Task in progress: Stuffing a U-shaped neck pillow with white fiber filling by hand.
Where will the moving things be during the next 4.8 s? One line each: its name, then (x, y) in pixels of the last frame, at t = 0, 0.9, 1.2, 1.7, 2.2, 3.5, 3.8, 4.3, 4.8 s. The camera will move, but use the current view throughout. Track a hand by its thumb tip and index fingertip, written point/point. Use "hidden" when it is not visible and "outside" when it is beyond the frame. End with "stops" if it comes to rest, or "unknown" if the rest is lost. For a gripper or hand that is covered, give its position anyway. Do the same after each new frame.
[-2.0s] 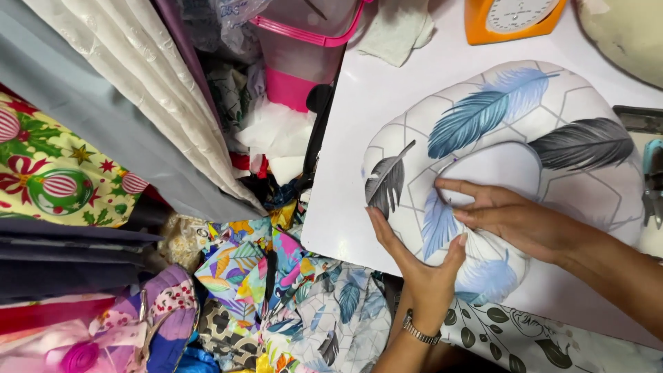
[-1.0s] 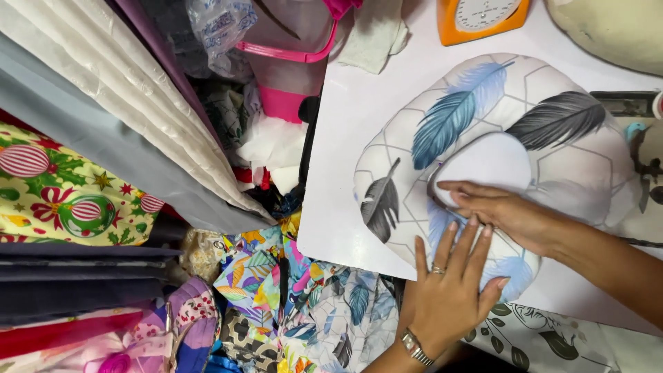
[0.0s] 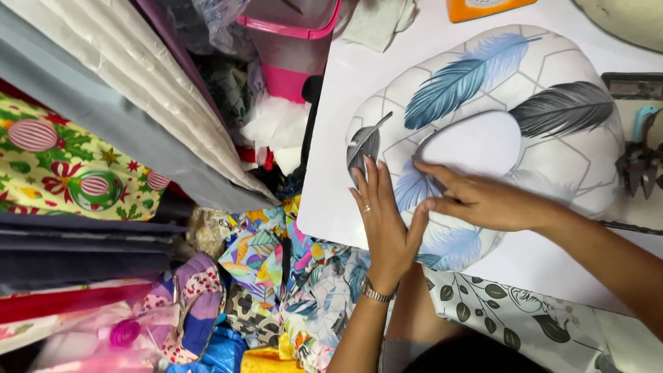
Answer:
feather-print U-shaped neck pillow: (468, 89) (443, 103) (425, 117) (401, 137) (424, 113) (448, 94) (480, 38) (472, 28) (480, 34)
left hand: (428, 201)/(381, 162) (471, 240)/(448, 208) (449, 238)/(439, 213) (361, 223)/(325, 204) (387, 205)/(339, 182) (346, 150)/(321, 145) (340, 122)/(293, 80) (325, 83)/(312, 61) (361, 94)/(290, 5)
right hand: (424, 194)/(415, 162) (429, 207)/(427, 186) (417, 201)/(422, 186) (409, 184)/(409, 168) (409, 182)/(403, 149) (546, 114)/(608, 92) (577, 112)/outside (563, 75)/(662, 1) (531, 66)/outside

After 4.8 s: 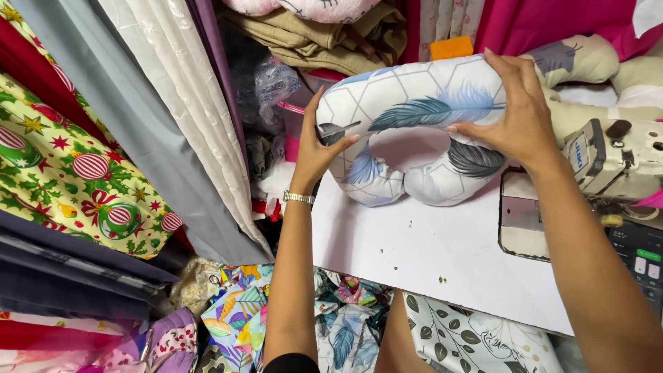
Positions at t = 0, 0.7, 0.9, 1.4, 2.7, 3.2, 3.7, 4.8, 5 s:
feather-print U-shaped neck pillow: (423, 110) (411, 167) (413, 169) (408, 167) (411, 176) (397, 176) (421, 175) (423, 246) (419, 241)
left hand: (358, 136)/(322, 88) (357, 173)/(336, 169) (378, 177)/(353, 151) (337, 171)/(340, 179) (354, 186)/(357, 202) (349, 189)/(336, 168) (356, 183)/(337, 168) (326, 266)/(344, 240) (388, 246)/(387, 215)
right hand: (452, 129)/(486, 51) (452, 161)/(478, 132) (436, 178)/(459, 133) (419, 181)/(415, 166) (369, 215)/(369, 205) (426, 166)/(415, 154) (508, 155)/(508, 145) (526, 267)/(506, 259) (489, 228)/(490, 191)

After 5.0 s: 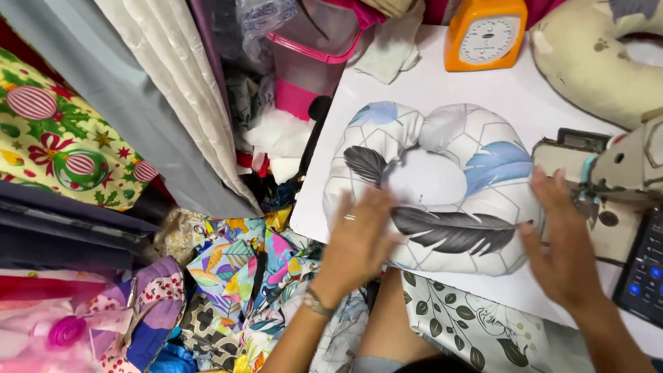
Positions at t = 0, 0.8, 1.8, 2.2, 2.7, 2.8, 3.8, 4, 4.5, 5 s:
feather-print U-shaped neck pillow: (435, 230) (430, 231) (434, 238) (465, 136) (442, 151) (439, 147) (447, 137) (443, 139) (433, 147) (436, 146)
left hand: (400, 236)/(400, 196) (380, 215)/(371, 175) (324, 201)/(361, 181) (339, 162)/(352, 154) (335, 171)/(345, 164) (351, 181)/(340, 166) (359, 184)/(325, 160) (395, 214)/(386, 180) (353, 197)/(322, 174) (349, 196)/(334, 169)
right hand: (522, 220)/(531, 175) (477, 229)/(494, 186) (476, 285)/(451, 218) unknown

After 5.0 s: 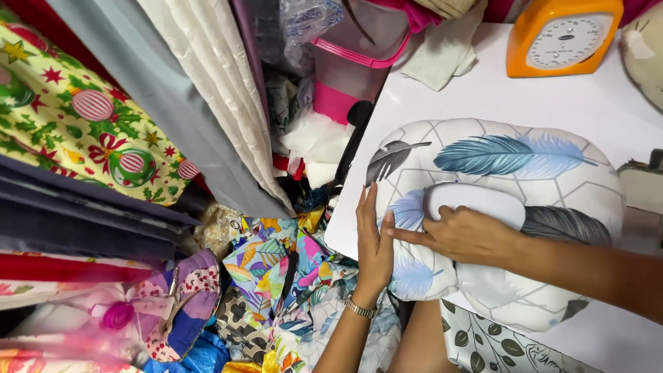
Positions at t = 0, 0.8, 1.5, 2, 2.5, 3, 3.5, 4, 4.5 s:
feather-print U-shaped neck pillow: (492, 163) (483, 160) (507, 167) (516, 167) (519, 162) (515, 165) (519, 161) (522, 155) (516, 156)
left hand: (389, 214)/(374, 183) (405, 220)/(361, 188) (418, 213)/(383, 189) (422, 214)/(394, 190) (411, 215)/(377, 183) (450, 263)/(434, 220) (462, 278)/(458, 239) (456, 270)/(456, 231) (487, 256)/(467, 234)
right hand: (439, 235)/(393, 230) (464, 224)/(414, 195) (429, 211)/(420, 201) (434, 211)/(426, 206) (446, 216)/(439, 201) (450, 278)/(442, 199) (462, 245)/(457, 192) (503, 312)/(502, 249) (476, 293)/(490, 243)

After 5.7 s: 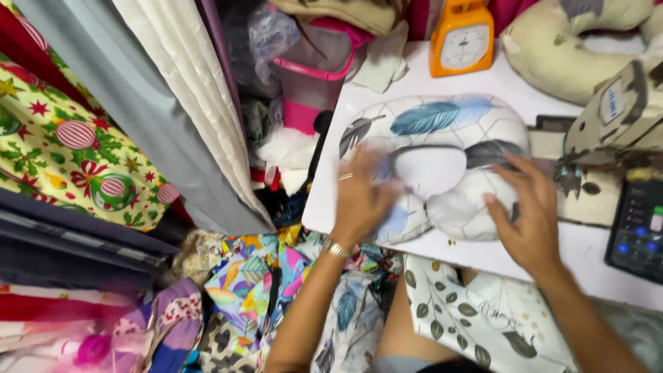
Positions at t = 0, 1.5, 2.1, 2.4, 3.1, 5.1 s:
feather-print U-shaped neck pillow: (435, 124) (420, 18) (429, 117) (429, 118) (428, 126) (417, 129)
left hand: (393, 188)/(378, 159) (362, 115)/(316, 98) (346, 154)/(330, 144) (352, 151)/(357, 134) (359, 158)/(357, 135) unknown
right hand: (482, 205)/(493, 178) (438, 132)/(475, 86) (496, 182)/(492, 172) (410, 178)/(395, 170) (378, 171)/(380, 174) (579, 350)/(600, 371)

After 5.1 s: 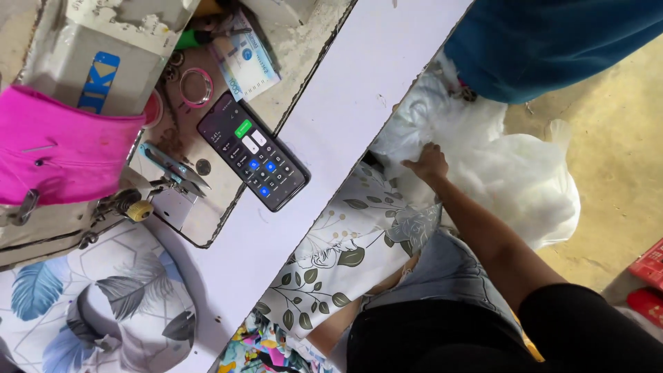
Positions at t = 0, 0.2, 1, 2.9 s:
handful of white fiber filling: (428, 148) (426, 144) outside hidden
right hand: (404, 161)/(427, 150) (412, 149)/(419, 149) outside outside

